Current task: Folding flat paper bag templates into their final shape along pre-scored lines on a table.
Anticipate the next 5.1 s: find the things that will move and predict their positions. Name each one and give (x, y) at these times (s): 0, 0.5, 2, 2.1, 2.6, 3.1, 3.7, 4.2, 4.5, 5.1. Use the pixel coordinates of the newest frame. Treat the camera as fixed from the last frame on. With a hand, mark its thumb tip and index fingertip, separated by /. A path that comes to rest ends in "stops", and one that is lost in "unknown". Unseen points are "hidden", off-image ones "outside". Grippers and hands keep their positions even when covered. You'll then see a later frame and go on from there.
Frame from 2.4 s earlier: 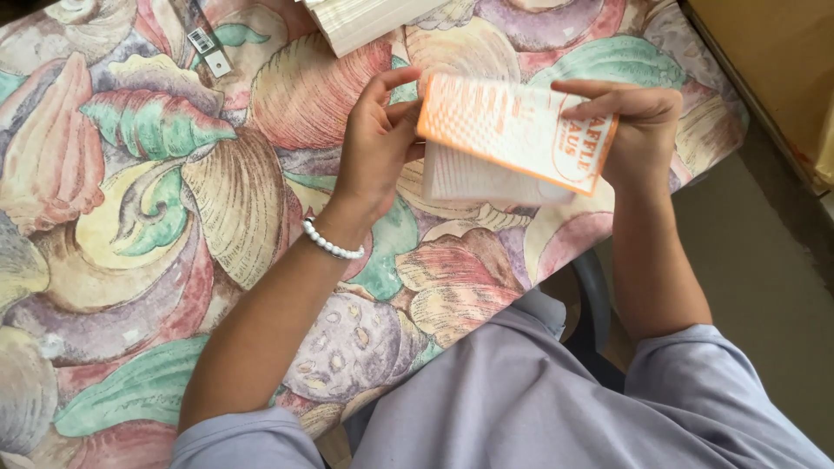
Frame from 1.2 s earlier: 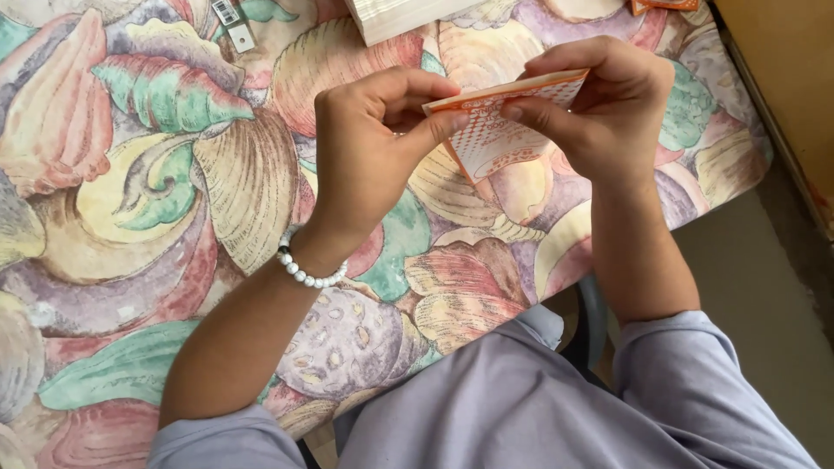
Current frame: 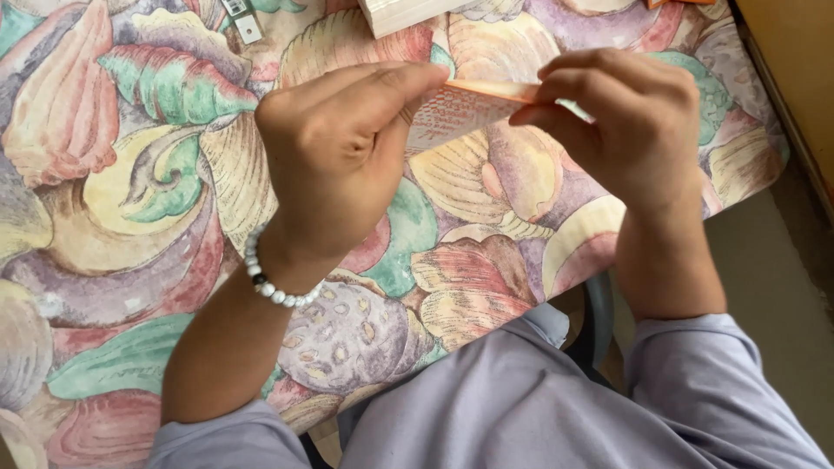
folded orange and white paper bag: (472, 109) (538, 159) (553, 154) (541, 150) (535, 148) (535, 148) (535, 148) (535, 148) (535, 148) (544, 167)
left hand: (422, 76)/(441, 68) (464, 148)/(464, 138) (496, 168)/(503, 145) (494, 183)/(507, 162) (490, 199)/(496, 143) (494, 200)/(495, 141) (494, 202)/(493, 142) (492, 201)/(489, 141) (493, 200)/(493, 139) (499, 179)/(510, 112)
right hand: (507, 116)/(541, 94) (614, 155)/(698, 103) (510, 196)/(516, 195) (509, 200)/(509, 196) (515, 204)/(506, 191) (554, 190)/(540, 182) (572, 178)/(560, 174) (548, 122)/(523, 110) (617, 108)/(597, 93) (523, 127)/(523, 110)

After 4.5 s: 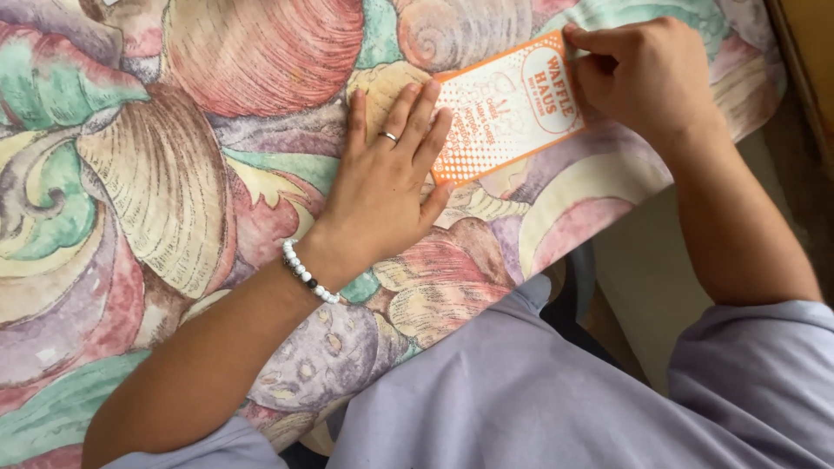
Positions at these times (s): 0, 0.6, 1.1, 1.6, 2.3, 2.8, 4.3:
folded orange and white paper bag: (500, 109) (513, 133) (511, 141) (513, 110) (709, 4) stops
left hand: (458, 184)/(451, 109) (464, 156)/(469, 71) (508, 157)/(469, 160) (473, 106)/(458, 112) outside outside outside
right hand: (596, 51)/(572, 33) (486, 90)/(484, 68) (536, 129)/(547, 119) (611, 62)/outside (711, 4)/outside outside unknown

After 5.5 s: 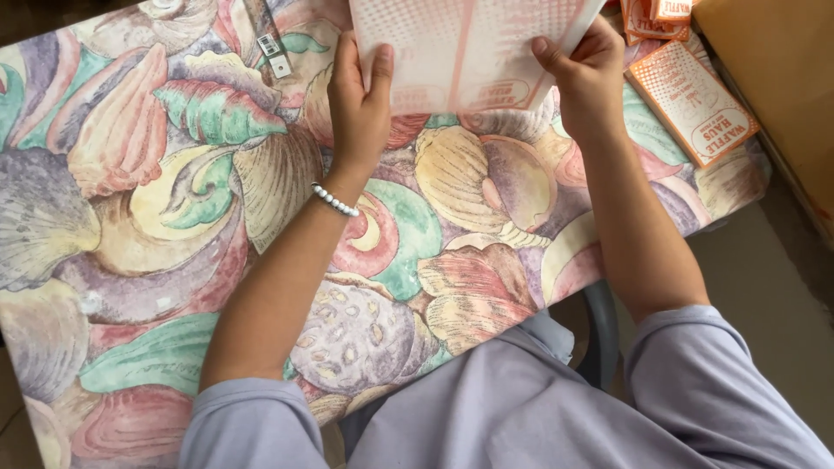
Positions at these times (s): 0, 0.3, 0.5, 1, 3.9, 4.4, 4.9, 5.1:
flat printed paper bag template: (464, 50) (463, 49) (464, 49) (459, 51) (509, 161) (479, 173) stops
left hand: (385, 51)/(385, 40) (383, 54)/(385, 43) (381, 55)/(386, 46) (381, 64)/(386, 50) (370, 119)/(362, 104) (409, 121)/(414, 106) stops
right hand: (530, 45)/(544, 24) (525, 49)/(537, 27) (522, 48)/(533, 30) (508, 60)/(518, 42) (494, 88)/(489, 87) (489, 100)/(489, 97) stops

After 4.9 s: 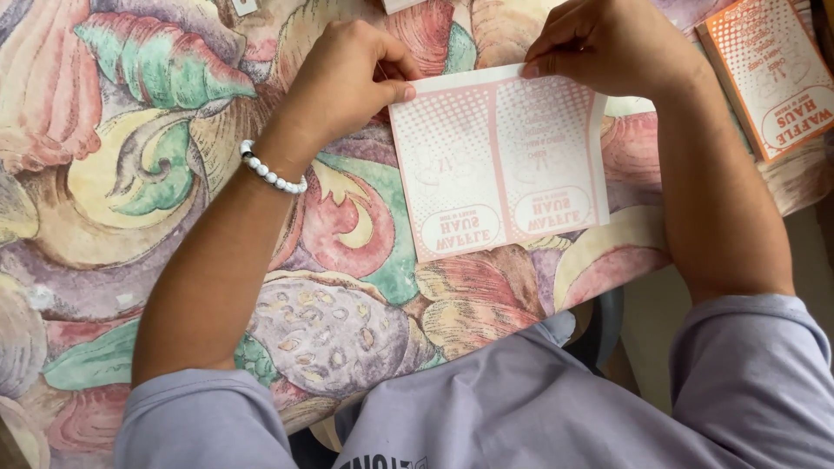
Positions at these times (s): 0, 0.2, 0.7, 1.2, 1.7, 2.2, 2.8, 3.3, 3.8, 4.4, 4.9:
flat printed paper bag template: (498, 162) (497, 159) (498, 155) (497, 158) (496, 166) (497, 132) (493, 159) stops
left hand: (413, 96)/(421, 88) (414, 92)/(417, 79) (414, 88)/(420, 76) (403, 90)/(415, 76) (402, 104)/(415, 95) (399, 105)/(388, 129) (403, 108)/(400, 114) (391, 96)/(383, 130) (407, 94)/(423, 93) (406, 109)/(386, 135) (401, 101)/(389, 131)
right hand: (529, 68)/(527, 69) (523, 69)/(523, 66) (571, 51)/(562, 51) (574, 59)/(561, 57) (582, 80)/(546, 74) (569, 96)/(545, 82) (575, 82)/(530, 75) (572, 86)/(533, 71) (569, 87)/(495, 80) (580, 77)/(517, 78) (580, 81)/(517, 72)

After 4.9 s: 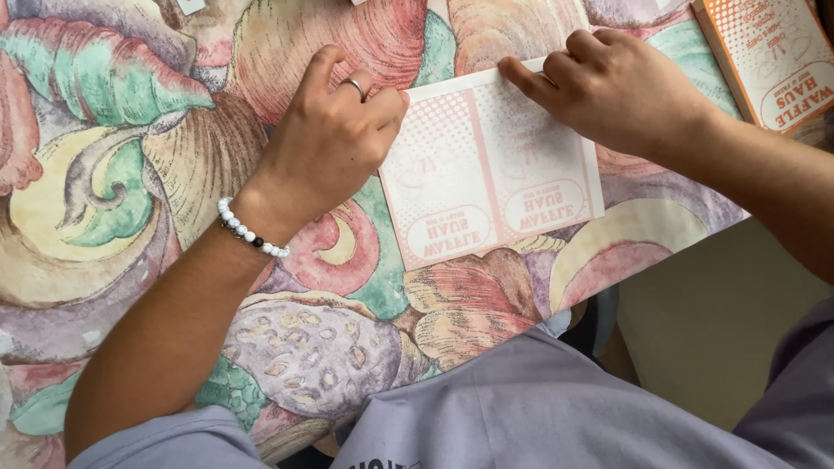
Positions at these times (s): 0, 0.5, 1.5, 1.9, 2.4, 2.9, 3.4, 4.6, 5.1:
left hand: (383, 100)/(371, 134) (386, 107)/(371, 131) (380, 102)/(372, 134) (383, 109)/(369, 143) (380, 105)/(373, 132) (393, 121)/(373, 140) (391, 117)/(375, 140) (383, 113)/(366, 129) (421, 140)/(437, 71)
right hand: (577, 66)/(508, 59) (578, 73)/(492, 70) (573, 64)/(465, 72) (562, 63)/(461, 65) (569, 63)/(473, 70) (566, 57)/(472, 56) (558, 51)/(498, 47) (574, 57)/(475, 54) (564, 58)/(483, 51)

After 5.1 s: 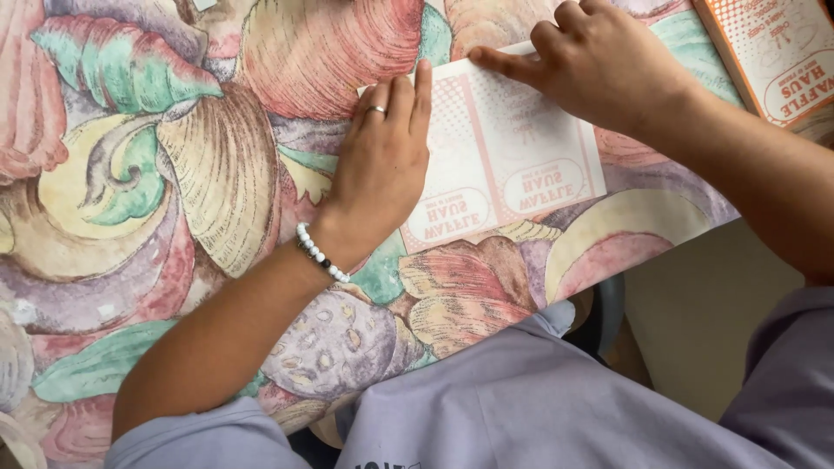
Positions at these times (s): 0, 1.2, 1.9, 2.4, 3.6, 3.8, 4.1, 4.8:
flat printed paper bag template: (485, 149) (484, 147) (484, 144) (488, 147) (487, 143) (484, 142) (485, 141) (494, 134)
left hand: (414, 132)/(426, 65) (424, 133)/(426, 69) (431, 98)/(461, 48) (430, 118)/(446, 60) (437, 114)/(455, 52) (439, 115)/(445, 57) (400, 124)/(409, 69) (414, 112)/(406, 91)
right hand: (553, 52)/(474, 46) (512, 56)/(490, 49) (526, 52)/(487, 52) (545, 43)/(539, 44) (644, 29)/(604, 16) (518, 85)/(484, 63) (558, 56)/(542, 35) (567, 44)/(544, 44)

